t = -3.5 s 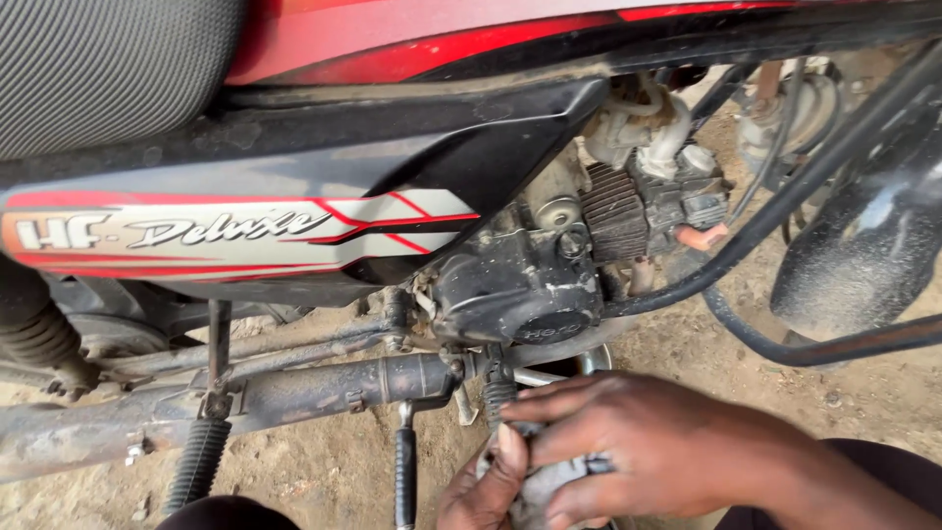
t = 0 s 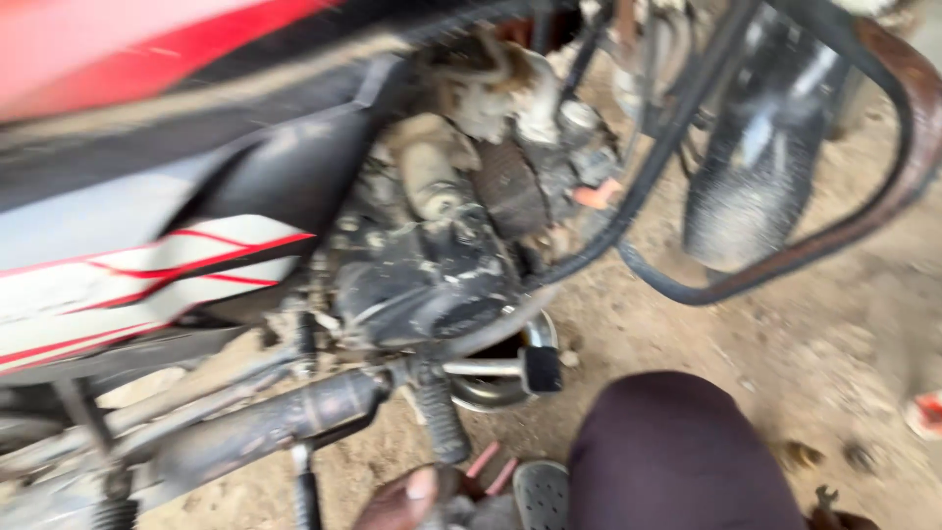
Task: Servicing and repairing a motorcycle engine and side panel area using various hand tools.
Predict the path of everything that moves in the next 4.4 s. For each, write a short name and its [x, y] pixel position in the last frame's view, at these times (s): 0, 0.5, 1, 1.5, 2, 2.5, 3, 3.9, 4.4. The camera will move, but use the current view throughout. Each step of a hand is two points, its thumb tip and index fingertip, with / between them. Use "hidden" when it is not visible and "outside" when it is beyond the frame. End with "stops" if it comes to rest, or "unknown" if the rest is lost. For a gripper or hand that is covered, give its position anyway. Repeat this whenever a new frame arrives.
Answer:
grey cloth rag: hidden [474, 506] [437, 516] [349, 516] hidden hidden hidden hidden hidden
small silver open-end wrench: [824, 508] [787, 313] hidden hidden hidden [360, 316] [365, 271] stops
right hand: [783, 485]/[795, 486] [806, 339]/[791, 327] [852, 392]/[835, 361] [771, 331]/[747, 302] [770, 169]/[750, 172] [383, 327]/[384, 326] [372, 280]/[370, 283] [366, 279]/[380, 273] [393, 282]/[399, 273]

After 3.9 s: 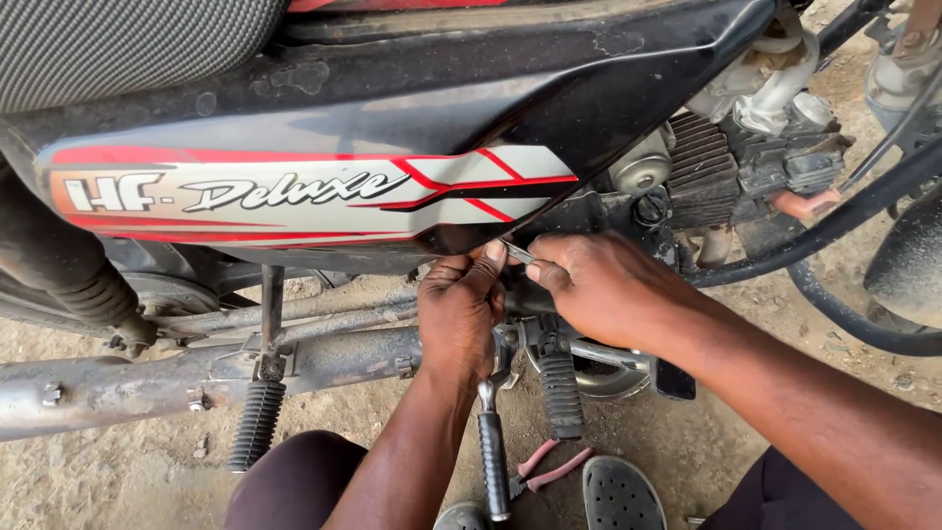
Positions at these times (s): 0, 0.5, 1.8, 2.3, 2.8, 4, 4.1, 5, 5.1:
small silver open-end wrench: [523, 256] [523, 258] [532, 231] [546, 271] [497, 279] [512, 270] [516, 273] [523, 262] [526, 256]
left hand: [496, 244]/[509, 258] [497, 245]/[505, 253] [493, 240]/[512, 244] [503, 248]/[523, 248] [475, 245]/[488, 268] [487, 264]/[485, 265] [493, 260]/[496, 257] [498, 245]/[510, 256] [499, 243]/[511, 253]
right hand: [524, 268]/[530, 263] [546, 277]/[549, 268] [571, 231]/[573, 234] [579, 301]/[589, 308] [497, 299]/[499, 297] [546, 295]/[534, 288] [541, 298]/[532, 292] [543, 280]/[540, 268] [558, 280]/[540, 262]

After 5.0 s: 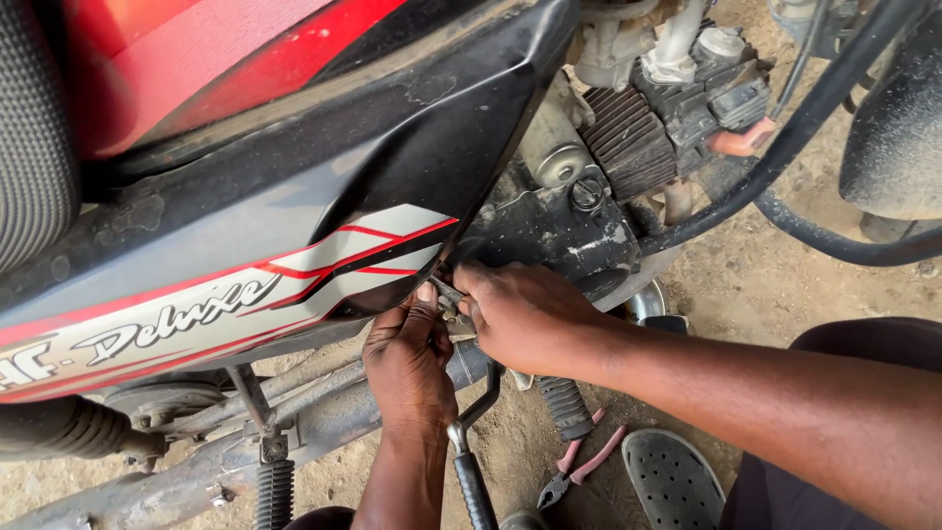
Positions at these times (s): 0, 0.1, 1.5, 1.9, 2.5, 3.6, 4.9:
small silver open-end wrench: [452, 294] [453, 287] [450, 296] [443, 297] [456, 266] [460, 281] hidden
left hand: [423, 287]/[440, 293] [423, 285]/[439, 290] [416, 287]/[425, 292] [410, 286]/[425, 286] [419, 284]/[433, 281] [415, 293]/[429, 309] [427, 274]/[447, 264]
right hand: [476, 307]/[472, 295] [490, 302]/[471, 288] [466, 308]/[472, 310] [454, 311]/[453, 310] [498, 270]/[468, 264] [491, 273]/[489, 276] [481, 296]/[466, 291]

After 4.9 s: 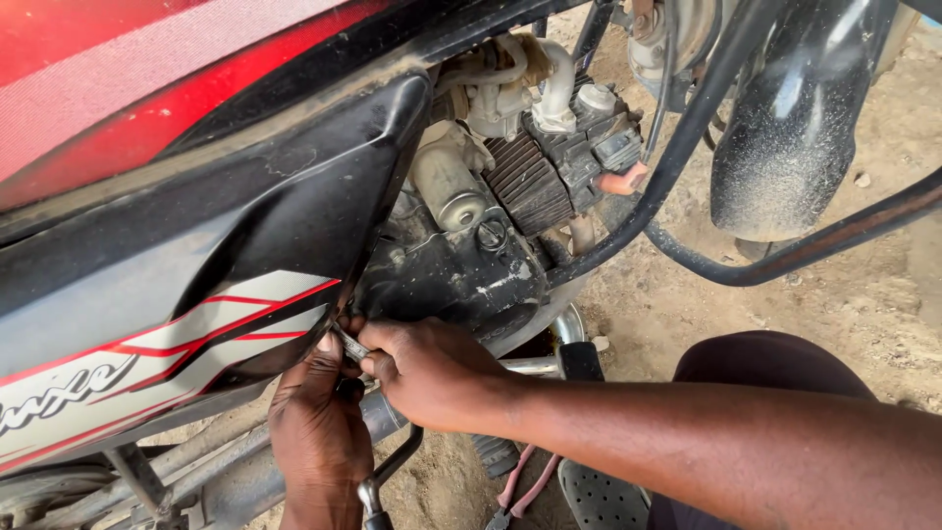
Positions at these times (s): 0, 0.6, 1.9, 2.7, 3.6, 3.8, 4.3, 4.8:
small silver open-end wrench: hidden [390, 283] [474, 252] [462, 262] [463, 276] [459, 280] [368, 376] [365, 397]
left hand: [322, 337]/[345, 324] [315, 341]/[332, 332] [304, 334]/[312, 339] [305, 335]/[312, 334] [301, 340]/[320, 334] [298, 344]/[319, 334] [311, 362]/[341, 351] [309, 353]/[342, 356]
right hand: [374, 360]/[360, 354] [413, 280]/[407, 269] [499, 247]/[492, 237] [491, 259]/[481, 247] [489, 275]/[482, 262] [488, 277]/[478, 265] [362, 376]/[362, 383] [337, 363]/[339, 379]

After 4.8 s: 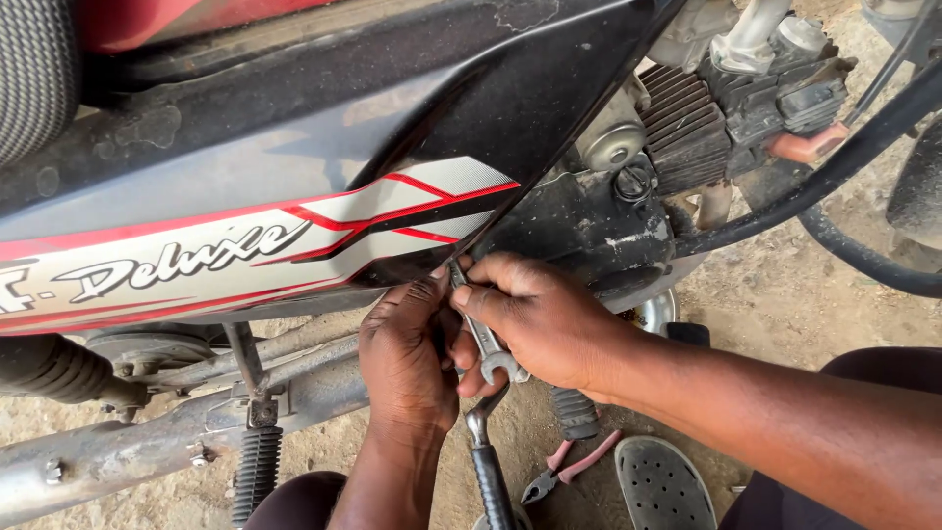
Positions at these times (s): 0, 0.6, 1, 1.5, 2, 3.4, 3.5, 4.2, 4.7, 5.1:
small silver open-end wrench: [481, 331] [484, 330] [466, 308] [451, 284] [446, 312] [450, 327] [451, 317] [473, 310] [471, 320] [461, 295]
left hand: [430, 272]/[463, 282] [427, 278]/[449, 295] [425, 274]/[454, 266] [429, 269]/[452, 270] [427, 270]/[454, 271] [425, 271]/[457, 277] [429, 272]/[455, 279] [434, 263]/[465, 269] [433, 264]/[463, 278] [430, 266]/[472, 268]
right hand: [461, 288]/[453, 306] [464, 289]/[455, 304] [467, 344]/[449, 321] [481, 366]/[475, 272] [460, 335]/[459, 400] [464, 362]/[447, 389] [457, 361]/[455, 384] [474, 345]/[475, 367] [476, 363]/[494, 382] [465, 332]/[486, 387]

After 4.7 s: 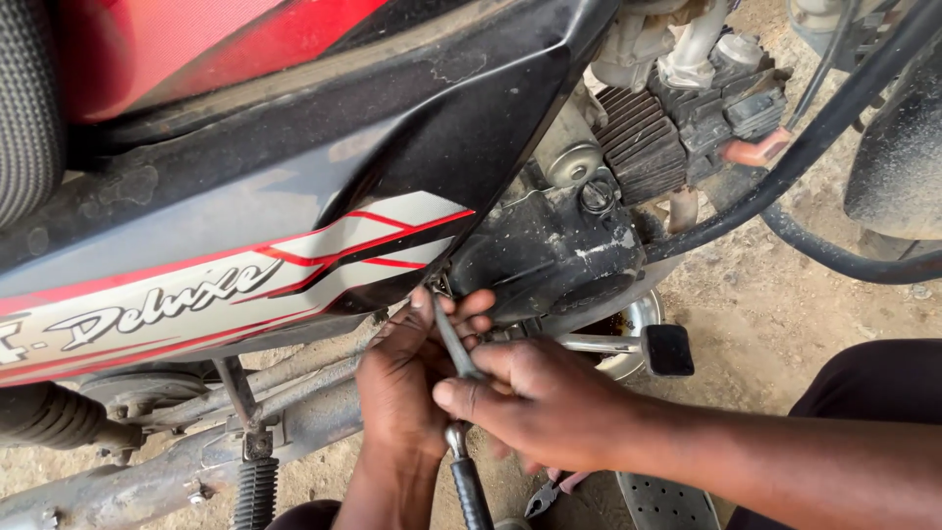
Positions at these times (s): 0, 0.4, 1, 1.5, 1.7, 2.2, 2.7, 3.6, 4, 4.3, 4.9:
small silver open-end wrench: [453, 344] [439, 323] [457, 338] [447, 335] [436, 335] [442, 339] [439, 341] [444, 316] [457, 343] [456, 343] [446, 339]
right hand: [461, 387]/[482, 403] [444, 359]/[470, 410] [451, 384]/[482, 408] [449, 395]/[484, 405] [443, 380]/[468, 404] [442, 394]/[442, 397] [455, 350]/[469, 401] [456, 345]/[485, 395] [447, 394]/[469, 409] [447, 395]/[455, 406] [458, 363]/[446, 403]

